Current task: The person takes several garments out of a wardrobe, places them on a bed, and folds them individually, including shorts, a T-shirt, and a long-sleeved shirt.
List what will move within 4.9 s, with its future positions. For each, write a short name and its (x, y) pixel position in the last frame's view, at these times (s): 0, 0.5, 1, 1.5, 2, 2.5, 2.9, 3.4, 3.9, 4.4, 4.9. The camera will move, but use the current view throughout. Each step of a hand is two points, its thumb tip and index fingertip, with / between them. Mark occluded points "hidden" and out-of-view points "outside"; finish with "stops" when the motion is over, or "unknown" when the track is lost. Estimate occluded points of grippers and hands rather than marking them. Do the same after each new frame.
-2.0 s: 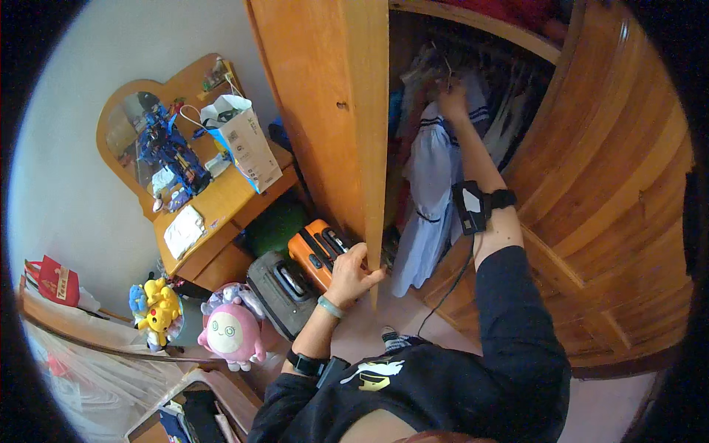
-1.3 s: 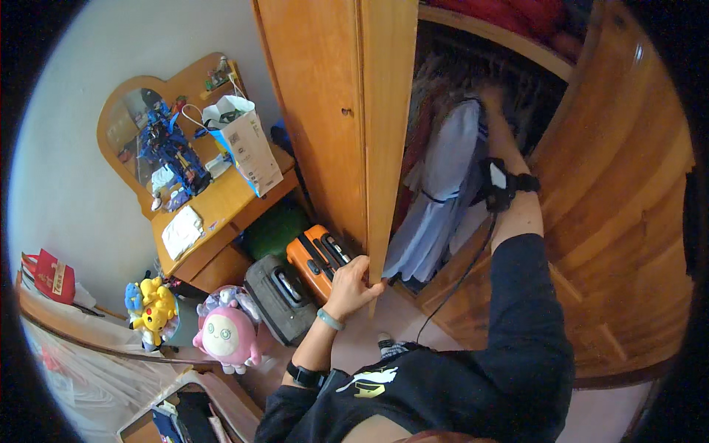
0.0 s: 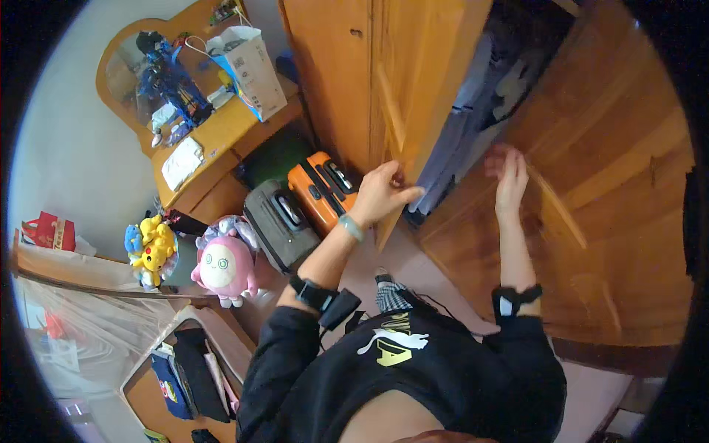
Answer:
wooden wardrobe door: (419, 94) (461, 78) (423, 133) hidden hidden hidden hidden hidden hidden hidden hidden
left hand: (422, 189)/(397, 178) (474, 150)/(469, 143) (255, 357)/(266, 345) outside outside outside outside outside outside outside outside
right hand: (511, 150)/(501, 145) (456, 225)/(451, 225) (419, 177)/(418, 175) (259, 345)/(257, 342) (267, 439)/(268, 437) outside outside outside outside outside outside

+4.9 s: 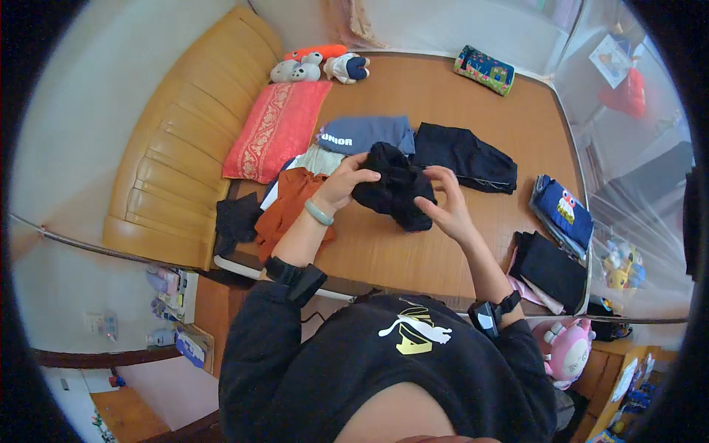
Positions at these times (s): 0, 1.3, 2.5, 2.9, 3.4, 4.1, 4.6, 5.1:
black shorts with white-trimmed hems: (393, 186) (402, 153) (429, 112) (462, 193) (476, 142) (465, 156) stops
rust-orange shorts: (288, 210) (288, 210) (288, 210) (288, 210) (288, 210) (288, 210) (293, 208) (323, 228)
left hand: (378, 172)/(386, 153) (339, 141)/(330, 127) (363, 190)/(386, 196) (386, 188)/(390, 187) (413, 117)/(413, 110) (319, 212)/(308, 216) (312, 209)/(307, 206) (342, 247)/(344, 244)
right hand: (421, 194)/(429, 173) (467, 113)/(480, 93) (466, 22)/(461, 28) (542, 170)/(539, 173) (549, 149)/(549, 146) (470, 202)/(470, 205) (402, 208)/(405, 210) (357, 240)/(361, 239)

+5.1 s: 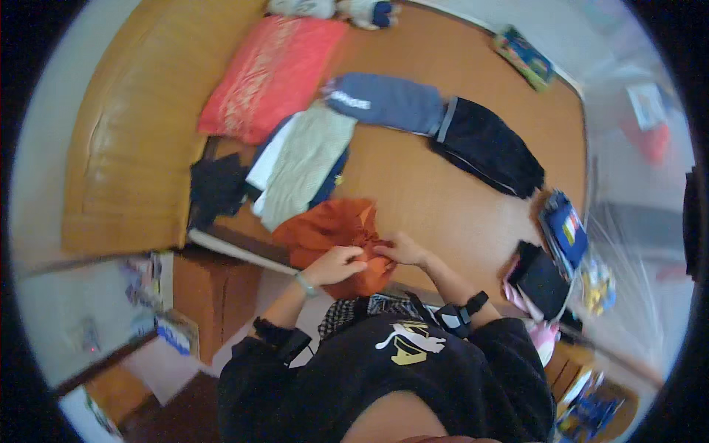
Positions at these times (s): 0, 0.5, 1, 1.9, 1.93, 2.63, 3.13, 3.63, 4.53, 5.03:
rust-orange shorts: (338, 238) (487, 294) (531, 276) (510, 269) (510, 273) (468, 262) (472, 180) (478, 249) (559, 265) (572, 274)
left hand: (361, 261)/(361, 254) (488, 278)/(505, 251) (520, 262)/(508, 244) (487, 277)/(500, 247) (483, 274)/(494, 245) (373, 233)/(360, 225) (434, 158)/(409, 145) (539, 201)/(542, 213) (416, 225)/(421, 228) (431, 229)/(434, 231)
right hand: (375, 249)/(376, 243) (513, 287)/(502, 272) (607, 267)/(598, 245) (569, 277)/(575, 256) (573, 284)/(579, 262) (572, 264)/(585, 251) (575, 189)/(584, 187) (524, 231)/(520, 182) (588, 258)/(589, 250) (600, 281)/(600, 274)

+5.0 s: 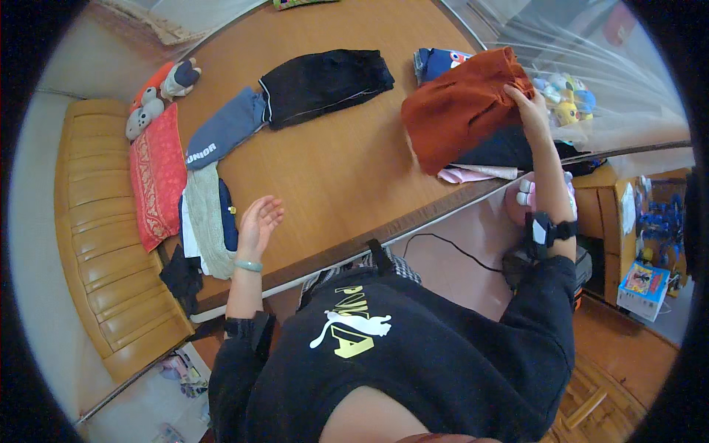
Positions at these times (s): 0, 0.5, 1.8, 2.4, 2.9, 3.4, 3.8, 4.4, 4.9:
rust-orange shorts: (462, 109) (438, 129) (355, 184) (355, 184) (355, 184) (355, 184) (344, 150) (470, 189) (476, 187)
stack of folded black and pink clothes: (493, 153) (493, 153) (493, 153) (477, 139) (475, 134) (373, 179) (379, 181) (475, 143) (487, 146)
left hand: (260, 198)/(270, 196) (278, 208)/(287, 207) (423, 147)/(410, 152) (441, 149)/(436, 154) (436, 139)/(430, 129) (321, 189)/(315, 182) (337, 200)/(328, 197) (412, 171)/(396, 165) (258, 246)/(247, 253)
right hand: (507, 85)/(505, 78) (457, 104)/(456, 91) (523, 162)/(526, 169) (512, 151)/(512, 155) (516, 164)/(518, 161) (420, 194)/(429, 190) (427, 189)/(434, 185) (503, 166)/(521, 151) (425, 176)/(434, 160)

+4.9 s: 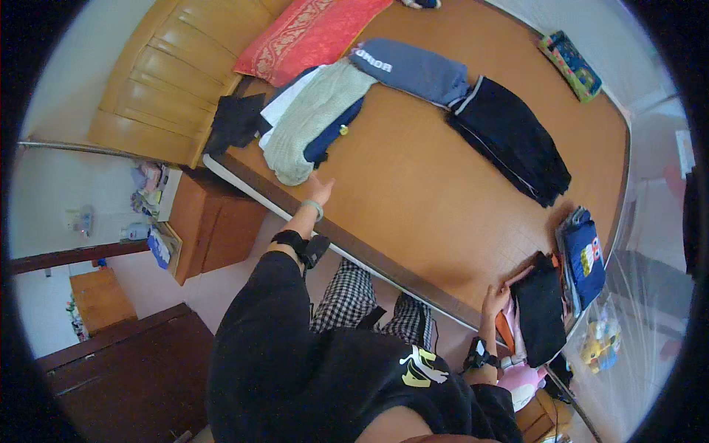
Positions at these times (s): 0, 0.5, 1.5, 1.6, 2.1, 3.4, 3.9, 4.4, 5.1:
pale green trousers: (314, 117) (316, 111) (345, 205) (347, 207) (529, 203) (517, 262) (518, 273) (496, 226) (436, 228)
left hand: (333, 177)/(318, 169) (312, 152)/(298, 140) (315, 167)/(345, 178) (318, 158)/(356, 171) (538, 205)/(560, 196) (383, 186)/(384, 182) (450, 185)/(441, 208) (508, 198)/(522, 182) (443, 199)/(483, 178)
right hand: (491, 283)/(507, 281) (420, 239)/(436, 229) (358, 232)/(358, 211) (361, 240)/(360, 215) (391, 265)/(419, 211) (500, 288)/(509, 287) (504, 293)/(515, 278) (527, 275)/(578, 249) (501, 254)/(505, 232)

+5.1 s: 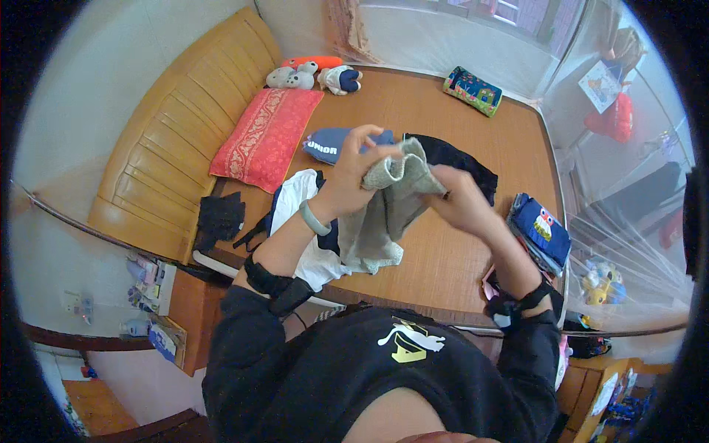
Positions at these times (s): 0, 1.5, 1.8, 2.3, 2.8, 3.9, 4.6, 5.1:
pale green trousers: (385, 199) (439, 134) (452, 134) (462, 158) (447, 178) (472, 174) (437, 272) (423, 248)
left hand: (382, 180)/(394, 156) (391, 7)/(375, 10) (398, 4)/(404, 20) (434, 10)/outside (457, 109)/(471, 93) (335, 184)/(340, 180) (366, 257)/(368, 252) (365, 236)/(368, 243)
right hand: (428, 196)/(423, 181) (594, 91)/(588, 89) (558, 43)/(556, 36) (520, 76)/(532, 45) (519, 153)/(498, 105) (643, 166)/(640, 157) (503, 328)/(503, 326) (406, 259)/(421, 255)

